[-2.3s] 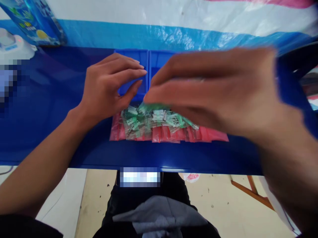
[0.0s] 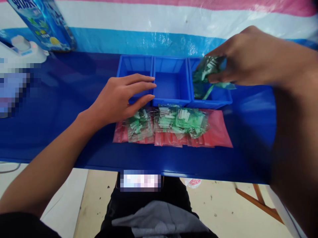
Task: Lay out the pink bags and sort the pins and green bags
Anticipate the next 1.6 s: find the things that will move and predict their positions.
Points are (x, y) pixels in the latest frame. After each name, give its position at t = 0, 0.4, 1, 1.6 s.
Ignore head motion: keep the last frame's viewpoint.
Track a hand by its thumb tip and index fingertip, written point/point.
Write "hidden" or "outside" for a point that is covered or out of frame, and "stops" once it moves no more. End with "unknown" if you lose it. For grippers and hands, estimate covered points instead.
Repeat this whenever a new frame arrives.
bunch of green hardware bags: hidden hidden (165, 135) (178, 118)
left hand: (151, 99)/(157, 87) (142, 73)/(143, 61) (140, 77)/(146, 71) (146, 88)/(152, 81)

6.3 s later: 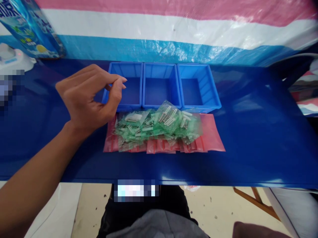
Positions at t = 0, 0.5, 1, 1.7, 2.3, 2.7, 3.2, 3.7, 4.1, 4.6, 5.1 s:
green bag of screws and anchors: (167, 116) (167, 116) (178, 103) (195, 81) (186, 89) (164, 82) (163, 97) (167, 94) (182, 85) (192, 97) hidden
left hand: (121, 85)/(128, 86) (135, 98)/(141, 87) (141, 109)/(152, 96) (144, 107)/(149, 98) (151, 107)/(158, 85) (146, 87)/(152, 89) (140, 108)/(160, 91) unknown

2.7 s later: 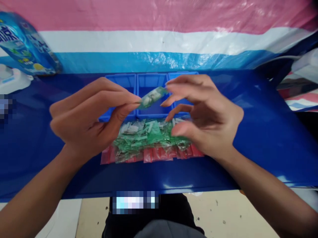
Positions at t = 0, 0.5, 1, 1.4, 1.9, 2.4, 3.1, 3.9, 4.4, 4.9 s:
green bag of screws and anchors: (153, 97) (154, 110) (157, 106) (171, 96) (185, 103) hidden hidden hidden hidden hidden
green bag of screws and anchors: hidden hidden hidden hidden hidden hidden hidden (159, 125) (163, 114) (170, 119)
left hand: (136, 103)/(143, 104) (133, 121)/(148, 107) unknown
right hand: (163, 127)/(169, 95) (176, 114)/(167, 102) (172, 119)/(175, 98) (182, 106)/(172, 101) (183, 103)/(182, 99) unknown

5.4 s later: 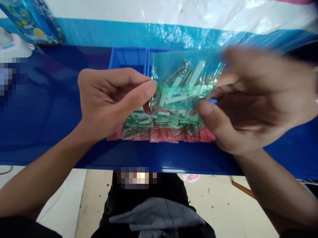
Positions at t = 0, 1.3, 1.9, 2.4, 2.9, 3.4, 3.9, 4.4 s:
green bag of screws and anchors: (185, 81) (196, 80) stops
green bag of screws and anchors: hidden hidden hidden hidden (182, 88) (182, 84) hidden (230, 43)
left hand: (158, 84)/(165, 95) (145, 66)/(155, 89) (153, 102)/(161, 91) (150, 97)/(156, 92) (161, 104)/(177, 86) (146, 88)/(197, 57) (159, 94)/(173, 86) (146, 77)/(157, 40)

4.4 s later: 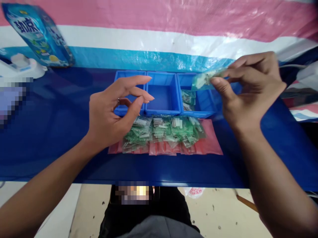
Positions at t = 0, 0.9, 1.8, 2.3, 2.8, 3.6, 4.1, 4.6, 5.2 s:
green bag of screws and anchors: (208, 79) (186, 100) (186, 100) hidden hidden hidden hidden hidden hidden
green bag of screws and anchors: hidden hidden hidden (172, 115) (171, 111) (196, 101) (191, 102) (182, 96) hidden
green bag of screws and anchors: hidden hidden hidden hidden hidden (163, 126) (163, 126) (163, 126) (176, 113)
left hand: (145, 101)/(153, 78) (142, 99)/(151, 94) (145, 103)/(153, 101) (151, 115)/(162, 113) (154, 116)/(179, 112) (151, 108)/(149, 117) (152, 111)/(150, 124) (150, 109)/(152, 110) (150, 111)/(165, 94)
right hand: (215, 76)/(213, 76) (187, 100)/(181, 88) (167, 132)/(159, 130) (185, 109)/(177, 102) (182, 115)/(183, 91) (196, 95)/(197, 90) (193, 100)/(194, 97) (170, 135)/(164, 116) (189, 106)/(176, 106)

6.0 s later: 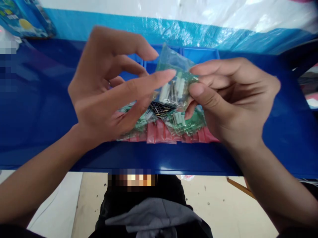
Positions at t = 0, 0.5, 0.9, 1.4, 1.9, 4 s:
green bag of screws and anchors: hidden (190, 88) (204, 78) (186, 78) stops
left hand: (153, 89)/(162, 46) (158, 101)/(178, 80) (141, 80)/(161, 69) (144, 81)/(165, 77) (145, 83)/(164, 80) (144, 92)/(163, 78)
right hand: (190, 91)/(195, 68) (208, 71)/(218, 38) (209, 68)/(207, 65) (194, 96)/(196, 92) (175, 114)/(173, 90) unknown

